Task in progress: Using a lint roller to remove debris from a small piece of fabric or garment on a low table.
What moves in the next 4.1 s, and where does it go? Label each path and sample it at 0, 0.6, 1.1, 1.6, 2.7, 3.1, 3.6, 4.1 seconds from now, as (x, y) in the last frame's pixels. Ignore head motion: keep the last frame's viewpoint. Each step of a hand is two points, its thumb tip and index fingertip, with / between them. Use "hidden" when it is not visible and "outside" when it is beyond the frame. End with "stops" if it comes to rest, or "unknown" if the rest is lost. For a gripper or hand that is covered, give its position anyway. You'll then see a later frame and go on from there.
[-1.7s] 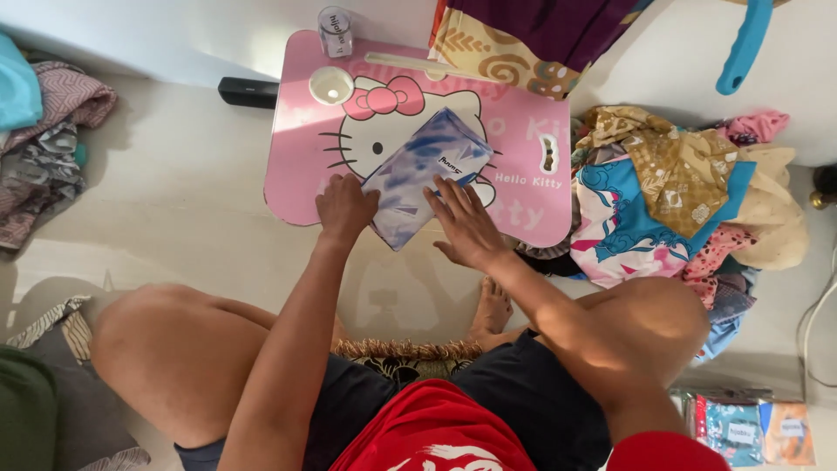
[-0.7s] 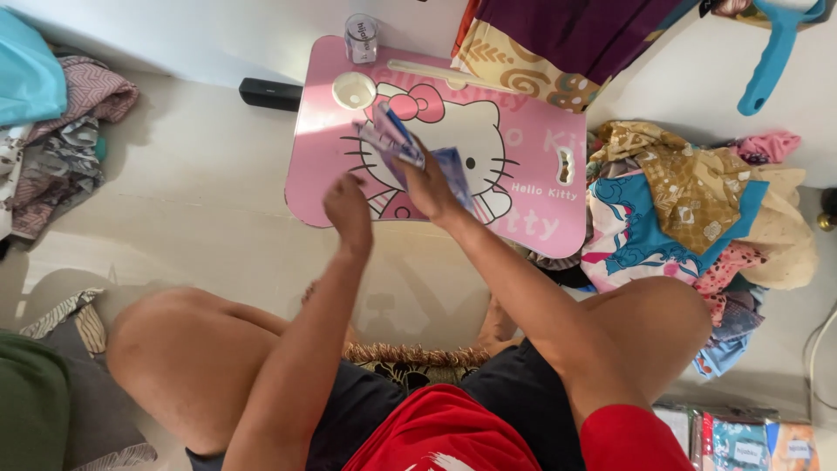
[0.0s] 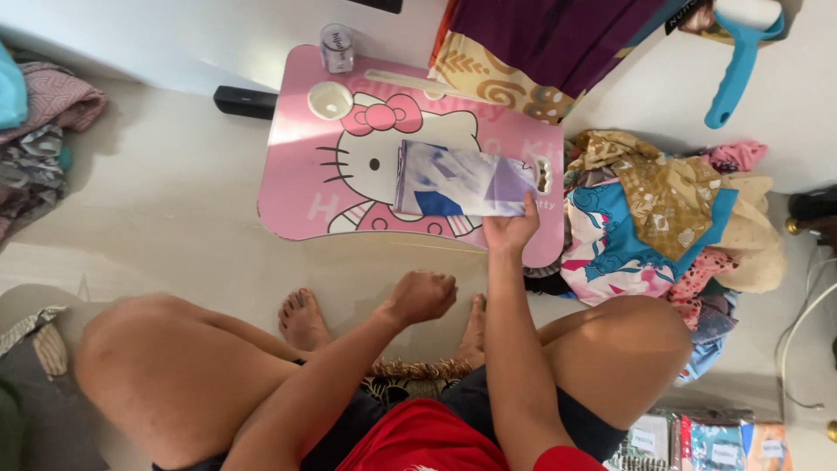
folded lavender and blue patterned fabric: (464, 182) (460, 188) (451, 191) (454, 188) (416, 178) (417, 176) (411, 180) (407, 178)
left hand: (454, 288)/(444, 288) (436, 239)/(427, 206) (495, 179)/(469, 148) (454, 161)/(441, 135) (392, 162)/(380, 122) (389, 158)/(377, 121) (392, 160)/(386, 132) (404, 177)/(381, 149)
right hand: (533, 187)/(516, 172) (548, 207)/(523, 187) (548, 206)/(515, 181) (494, 204)/(498, 186) (421, 215)/(438, 174) (435, 216)/(435, 176) (423, 187)/(428, 154) (415, 183)/(419, 152)

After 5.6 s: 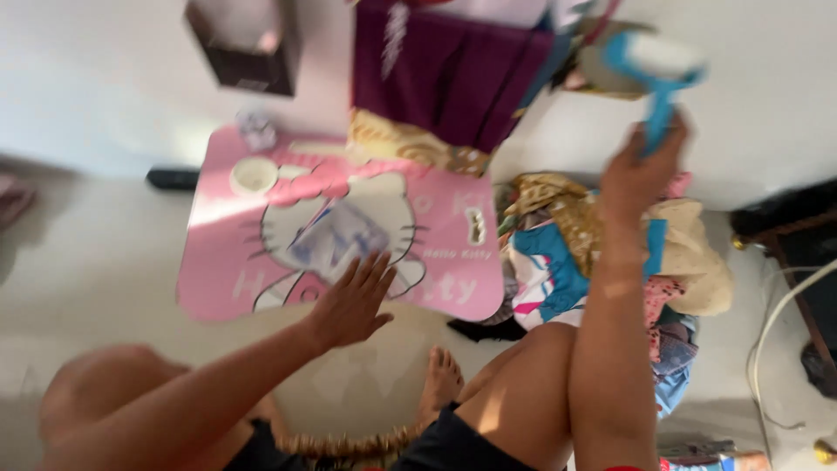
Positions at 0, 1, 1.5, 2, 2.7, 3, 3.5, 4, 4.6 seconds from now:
folded lavender and blue patterned fabric: (340, 241) (328, 260) (330, 260) (326, 249) (327, 259) (326, 256) (322, 258) (333, 258) (334, 249)
blue-handled lint roller: (659, 86) (267, 246) (294, 241) (286, 265) (298, 242) (282, 230) (266, 252) (286, 243) (281, 260)
left hand: (390, 318)/(390, 268) (404, 305)/(389, 278) (402, 316)/(381, 261) (402, 316)/(381, 277) (402, 314)/(380, 258) (402, 312)/(380, 258) (401, 308)/(388, 285) (403, 316)/(386, 273) (404, 310)/(386, 289)
right hand: (634, 126)/(661, 107) (308, 259)/(292, 241) (341, 252)/(328, 235) (331, 274)/(316, 255) (347, 256)/(333, 233) (328, 244)/(313, 223) (313, 269)/(289, 247) (332, 258)/(317, 238) (318, 271)/(307, 256)

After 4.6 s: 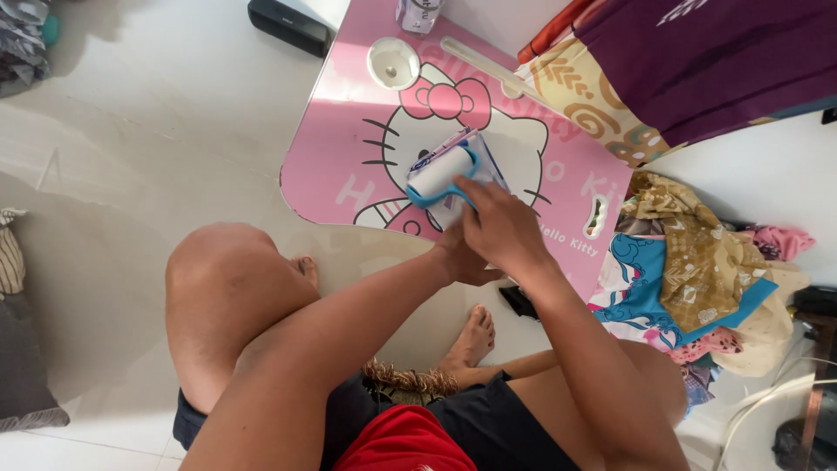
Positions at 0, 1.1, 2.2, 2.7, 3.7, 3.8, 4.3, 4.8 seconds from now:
folded lavender and blue patterned fabric: (456, 178) (456, 172) (465, 182) (468, 196) (467, 187) (461, 188) (458, 192) (467, 192)
blue-handled lint roller: (449, 183) (452, 198) (552, 133) (562, 179) (478, 184) (470, 168) (478, 176) (574, 143)
left hand: (505, 275)/(488, 242) (501, 276)/(494, 229) (486, 234)/(491, 181) (486, 275)/(475, 214) (466, 292)/(472, 230) (465, 292)/(470, 230) (466, 297)/(472, 228) (466, 221)/(473, 173)
right hand: (467, 208)/(456, 184) (469, 218)/(458, 194) (560, 161)/(562, 123) (567, 208)/(569, 175) (485, 210)/(484, 185) (479, 193)/(479, 166) (486, 200)/(487, 173) (578, 175)/(585, 139)

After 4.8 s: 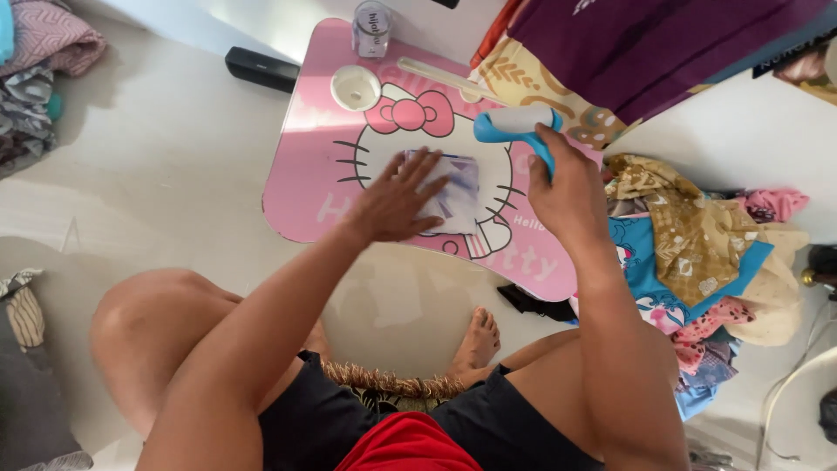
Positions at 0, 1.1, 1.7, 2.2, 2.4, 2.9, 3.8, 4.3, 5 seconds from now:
folded lavender and blue patterned fabric: (441, 194) (443, 203) (444, 204) (446, 191) (445, 189) (442, 189) (440, 189) (454, 186) (467, 199)
blue-handled lint roller: (524, 132) (496, 183) (455, 198) (482, 149) (534, 148) (497, 164) (462, 181) (518, 209) outside
left hand: (443, 221)/(445, 175) (451, 295)/(468, 233) (440, 306)/(460, 239) (470, 291)/(472, 218) (511, 268)/(492, 200) (443, 235)/(448, 197) (435, 223)/(417, 170) (436, 227)/(415, 173) (445, 257)/(446, 181)
right hand: (532, 161)/(535, 127) (509, 204)/(506, 179) (465, 215)/(465, 192) (491, 172)/(492, 146) (541, 173)/(545, 144) (510, 189)/(506, 163) (494, 197)/(474, 177) (548, 223)/(528, 207) outside

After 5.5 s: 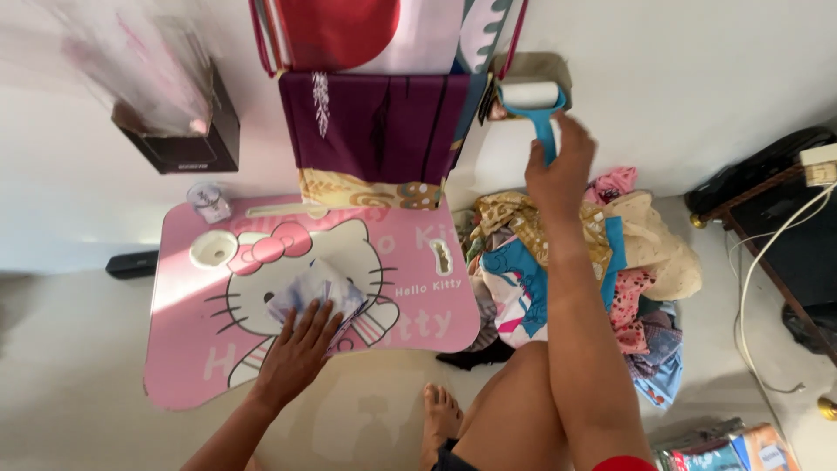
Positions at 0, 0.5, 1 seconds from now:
folded lavender and blue patterned fabric: (318, 301) (329, 314) (331, 324)
left hand: (331, 350)/(338, 311) (334, 354)/(344, 324) (307, 320)/(317, 300)
right hand: (537, 143)/(555, 115) (380, 335)/(348, 277) (353, 326)/(337, 291)

